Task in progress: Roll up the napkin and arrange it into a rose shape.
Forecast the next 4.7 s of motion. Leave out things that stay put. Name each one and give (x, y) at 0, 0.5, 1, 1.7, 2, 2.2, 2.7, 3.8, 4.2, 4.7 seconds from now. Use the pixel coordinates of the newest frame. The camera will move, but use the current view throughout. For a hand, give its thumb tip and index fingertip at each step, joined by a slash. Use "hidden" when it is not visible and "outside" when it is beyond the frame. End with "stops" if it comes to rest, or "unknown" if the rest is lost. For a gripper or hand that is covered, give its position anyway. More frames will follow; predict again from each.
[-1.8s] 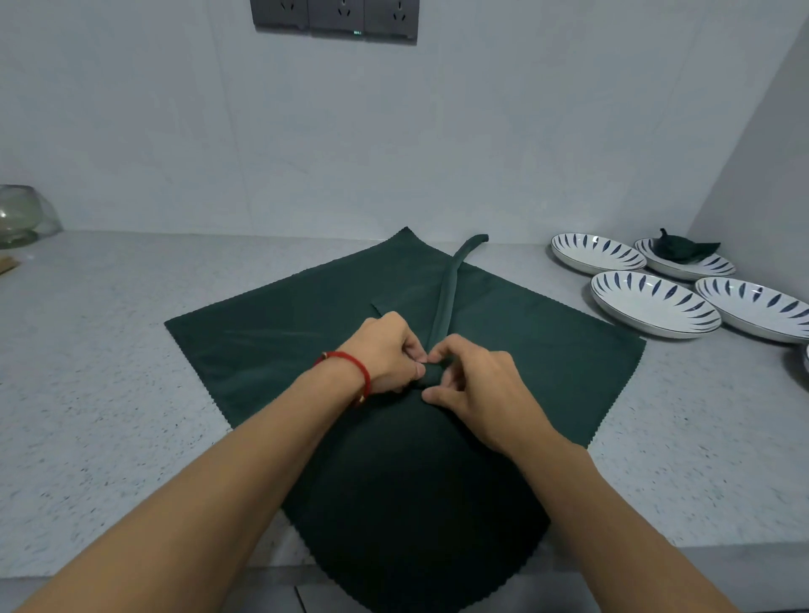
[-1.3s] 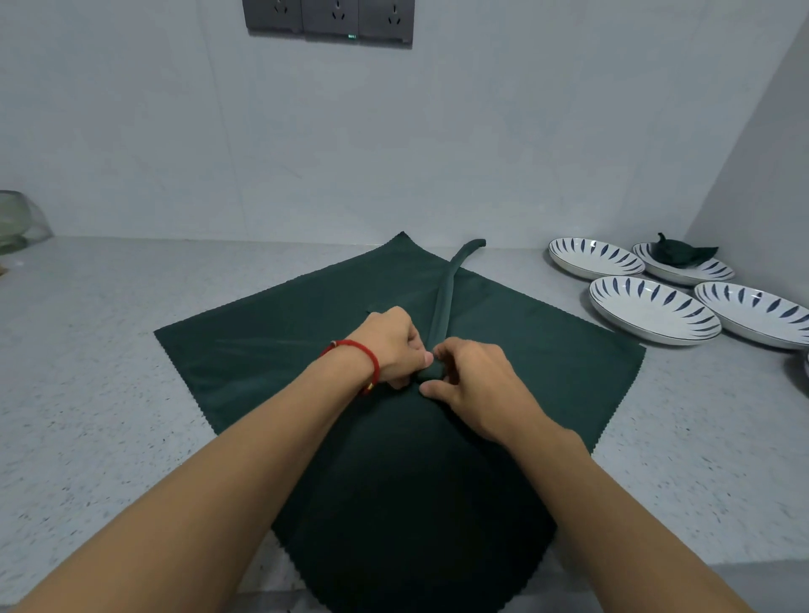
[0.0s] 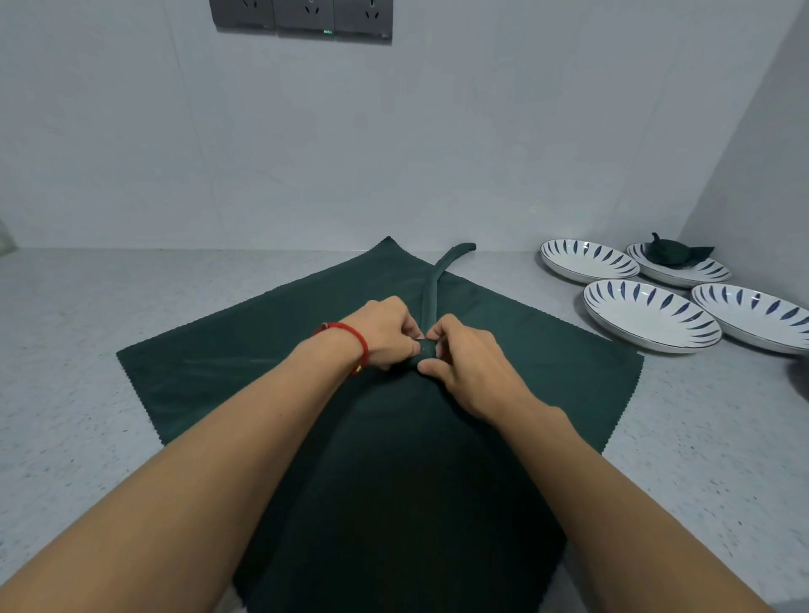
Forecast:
dark green cloth napkin: (426, 344) (423, 335) (426, 326) (425, 316) (428, 312) (422, 351) (421, 374) (424, 353) (430, 322) (429, 309)
left hand: (413, 342)/(423, 343) (417, 342)/(426, 325) (417, 318)/(424, 308) (423, 307)/(428, 307) (427, 319)/(431, 303) (425, 378)/(436, 337) (433, 401)/(424, 363) (431, 340)/(434, 330) (426, 327)/(446, 306) (433, 320)/(436, 284)
right hand: (420, 362)/(433, 340) (434, 318)/(441, 343) (422, 332)/(432, 319) (425, 330)/(435, 300) (423, 331)/(440, 312) (419, 370)/(439, 351) (446, 353)/(448, 382) (421, 371)/(434, 324) (424, 338)/(440, 329) (437, 325)/(435, 296)

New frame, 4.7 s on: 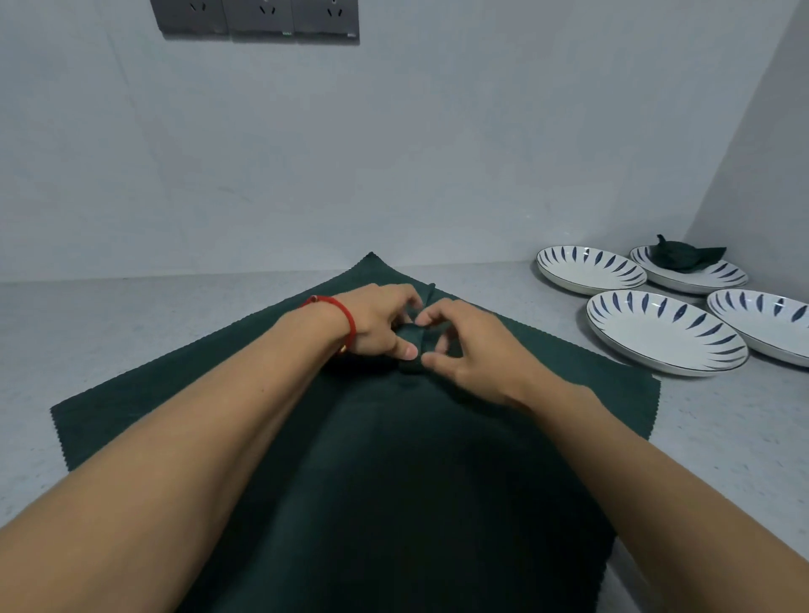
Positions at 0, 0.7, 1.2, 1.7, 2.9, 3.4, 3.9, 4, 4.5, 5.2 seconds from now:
dark green cloth napkin: (412, 339) (419, 334) (361, 330) (345, 394) (346, 379) (354, 394) (357, 381) (358, 381) (356, 371) (359, 379)
left hand: (416, 352)/(420, 308) (421, 343)/(428, 302) (378, 353)/(358, 307) (327, 381)/(377, 362) (386, 384)/(374, 330) (397, 439)/(392, 348) (387, 427)/(382, 322) (387, 424)/(382, 323) (384, 412)/(370, 322) (386, 409)/(375, 331)
right hand: (421, 358)/(418, 324) (413, 318)/(431, 329) (393, 352)/(392, 351) (364, 396)/(380, 361) (363, 414)/(367, 367) (377, 410)/(384, 391) (383, 396)/(393, 383) (381, 395)/(392, 378) (378, 384)/(387, 369) (380, 385)/(390, 390)

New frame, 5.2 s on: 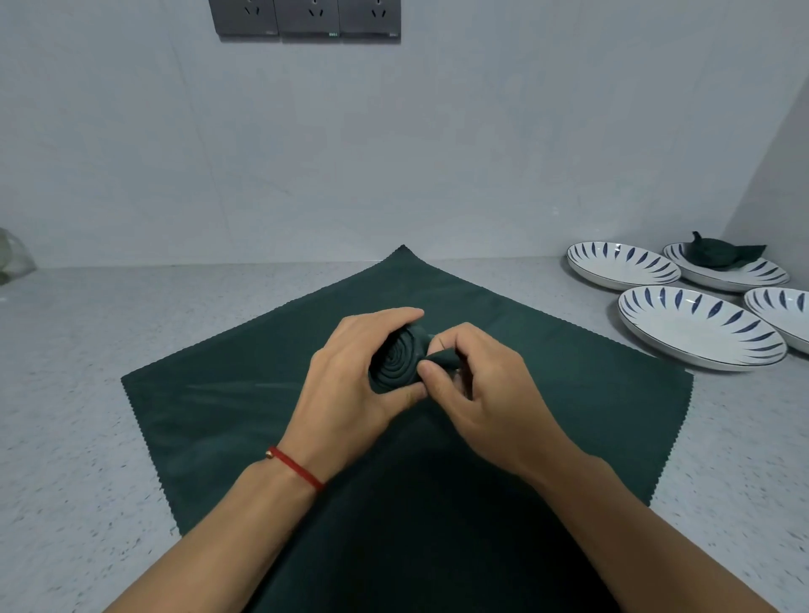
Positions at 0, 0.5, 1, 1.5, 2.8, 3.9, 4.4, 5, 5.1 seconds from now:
dark green cloth napkin: (403, 358) (427, 346) (426, 362) (417, 374) (410, 350) (436, 347) (443, 409) (438, 398) (439, 397)
left hand: (427, 387)/(419, 313) (411, 360)/(424, 353) (405, 370)/(409, 371) (411, 364)/(410, 367) (429, 376)/(408, 321) (426, 403)/(412, 327) (448, 358)/(421, 345) (414, 349)/(413, 360) (407, 348)/(413, 359)
right hand: (423, 364)/(432, 368) (437, 353)/(445, 364) (420, 374)/(453, 352) (427, 360)/(422, 347) (439, 342)/(441, 361) (475, 285)/(496, 334) (405, 340)/(443, 367) (440, 339)/(457, 337) (435, 332)/(446, 340)

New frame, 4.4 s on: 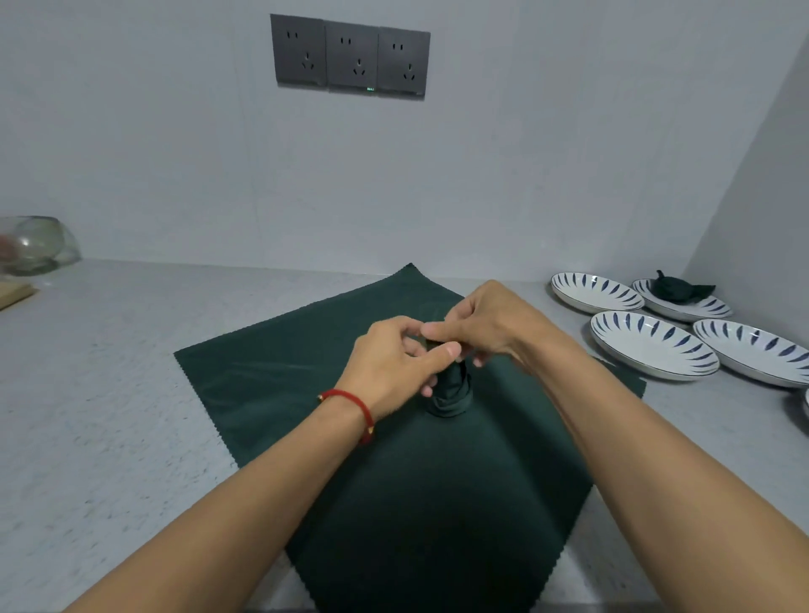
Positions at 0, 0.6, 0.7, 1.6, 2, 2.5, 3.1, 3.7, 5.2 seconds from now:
dark green cloth napkin: (449, 383) (454, 383) (455, 383) (451, 384) (453, 381) (444, 378) (442, 393) (472, 390) (473, 441)
left hand: (456, 342)/(434, 334) (427, 339)/(424, 349) (421, 338)/(424, 349) (425, 335)/(444, 327) (427, 333)/(449, 330) (378, 367)/(394, 352) (402, 364)/(400, 384) (414, 385)/(420, 387) (451, 416)/(411, 408)
right hand: (422, 330)/(451, 351) (448, 332)/(463, 328) (445, 326)/(454, 332) (449, 309)/(462, 319) (442, 300)/(453, 325) (490, 335)/(498, 360) (469, 358)/(468, 358) (464, 374)/(458, 364) (459, 408)/(487, 431)

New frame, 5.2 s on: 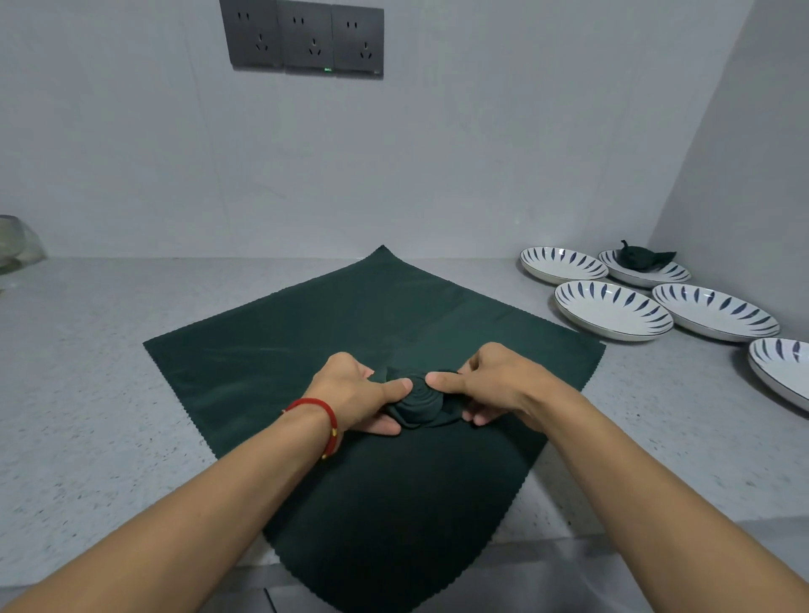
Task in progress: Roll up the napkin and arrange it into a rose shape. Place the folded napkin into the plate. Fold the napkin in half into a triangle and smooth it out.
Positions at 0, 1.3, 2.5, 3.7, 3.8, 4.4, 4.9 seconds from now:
dark green cloth napkin: (421, 398) (659, 315) (679, 308) (702, 299) stops
dark green cloth napkin: (379, 360) (379, 360) (379, 360) (388, 366) (388, 368) (392, 367) (396, 356)
left hand: (414, 384)/(380, 381) (678, 286)/(673, 284) (673, 252)/(662, 259) (326, 505)/(341, 502) (334, 501)/(344, 504) (346, 372)/(350, 391) (360, 273)/(351, 287)
right hand: (421, 376)/(452, 397) (718, 302)/(740, 304) (751, 278)/(739, 289) (344, 561)/(356, 534) (345, 541)/(358, 530) (401, 375)/(393, 375) (417, 281)/(435, 286)

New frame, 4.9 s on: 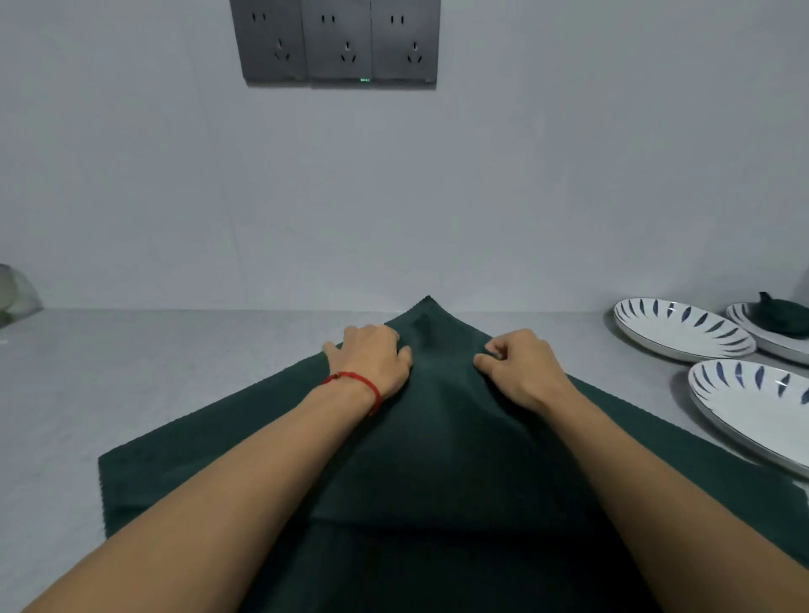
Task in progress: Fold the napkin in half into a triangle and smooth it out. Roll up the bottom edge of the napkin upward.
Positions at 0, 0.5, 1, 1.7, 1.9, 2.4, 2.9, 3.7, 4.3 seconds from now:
dark green cloth napkin: (440, 423) (437, 415) (446, 402) (435, 384) stops
left hand: (401, 344)/(389, 364) (423, 350)/(412, 338) (435, 386)/(428, 356) (444, 462)/(446, 454) (445, 465)/(443, 454) (439, 464)/(439, 462) (428, 433)/(433, 449) stops
right hand: (479, 357)/(508, 370) (455, 378)/(465, 363) (471, 384)/(477, 357) (453, 455)/(449, 431) (452, 464)/(451, 446) (457, 449)/(459, 455) (456, 446)/(461, 455) (450, 431)/(458, 440) (448, 439)/(456, 449)

